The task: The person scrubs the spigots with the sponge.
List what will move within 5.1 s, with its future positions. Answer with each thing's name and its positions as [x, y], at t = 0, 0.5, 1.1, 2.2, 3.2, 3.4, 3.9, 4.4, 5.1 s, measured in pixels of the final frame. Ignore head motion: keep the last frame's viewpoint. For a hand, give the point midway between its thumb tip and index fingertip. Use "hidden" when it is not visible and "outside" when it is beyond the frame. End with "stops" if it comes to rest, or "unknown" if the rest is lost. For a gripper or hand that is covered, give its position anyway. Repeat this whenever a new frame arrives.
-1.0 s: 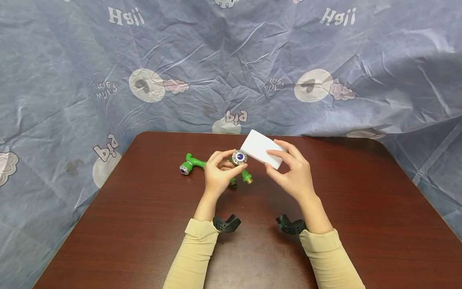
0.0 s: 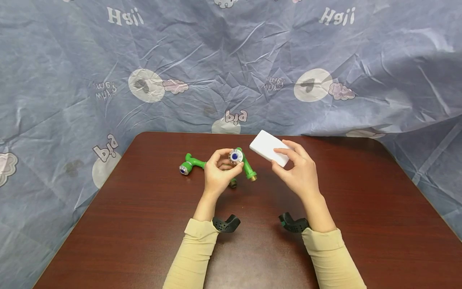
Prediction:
white rectangular sponge: [270, 149] [268, 153] [267, 152] [261, 152] [268, 151] [275, 146] [277, 143] stops
green spigot with chrome knob: [243, 161] [243, 157] [243, 156] [237, 155] [238, 150] [239, 149] [247, 159] [251, 168] [252, 172]
left hand: [243, 158] [240, 160] [242, 162] [243, 160] [240, 156] [240, 156] [247, 165] [253, 172] [252, 172]
right hand: [280, 157] [279, 159] [279, 158] [271, 159] [279, 157] [286, 153] stops

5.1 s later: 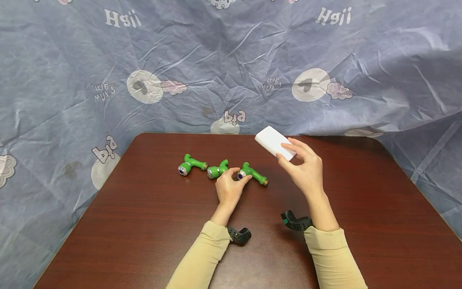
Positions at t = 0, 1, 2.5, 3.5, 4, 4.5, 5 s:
white rectangular sponge: [275, 143] [275, 144] [273, 145] [257, 152] [266, 147] [250, 153] [250, 154]
green spigot with chrome knob: [219, 169] [219, 169] [223, 166] [243, 163] [243, 158] [236, 160] [235, 160]
left hand: [250, 172] [225, 161] [221, 165] [240, 159] stops
right hand: [286, 150] [286, 151] [284, 151] [268, 159] [274, 156] [262, 161] [263, 162]

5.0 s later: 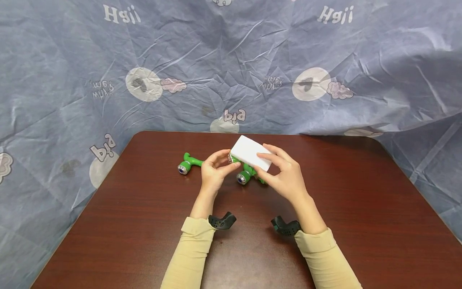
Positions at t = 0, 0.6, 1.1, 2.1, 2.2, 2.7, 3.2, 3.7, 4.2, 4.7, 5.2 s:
white rectangular sponge: [251, 153] [269, 144] [271, 149] [264, 151] [263, 152] [256, 152] [269, 145] [268, 149] [257, 150] [258, 149] [261, 148]
green spigot with chrome knob: [239, 161] [245, 156] [242, 152] [243, 155] [242, 155] [234, 155] [234, 151] [232, 150] [233, 150] [234, 149] [237, 151]
right hand: [264, 161] [279, 153] [279, 156] [275, 158] [274, 159] [267, 161] [278, 153] [277, 154] [269, 157] [269, 156] [272, 155]

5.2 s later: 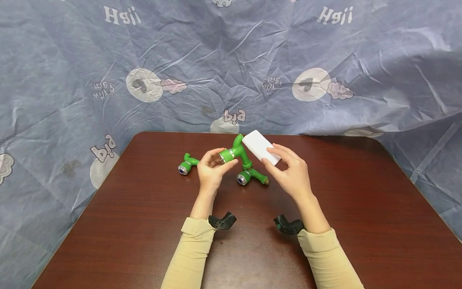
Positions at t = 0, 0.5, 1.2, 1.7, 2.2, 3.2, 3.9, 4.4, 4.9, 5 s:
white rectangular sponge: [261, 149] [267, 145] [254, 152] [259, 150] [256, 153] [260, 154] [261, 155] [256, 156] [259, 152] [254, 155]
green spigot with chrome knob: [237, 152] [239, 155] [236, 158] [238, 158] [238, 160] stops
right hand: [272, 155] [274, 153] [266, 159] [270, 156] [268, 159] [271, 160] [272, 160] [268, 164] [269, 160] [266, 163]

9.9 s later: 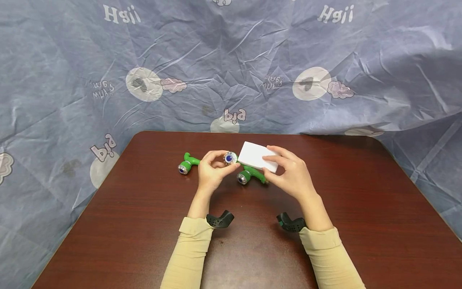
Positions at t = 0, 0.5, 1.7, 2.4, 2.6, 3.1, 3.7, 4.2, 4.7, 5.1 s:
left hand: [239, 159] [239, 158] [240, 161] [241, 160] [243, 159] [241, 157] [238, 155] [232, 151] stops

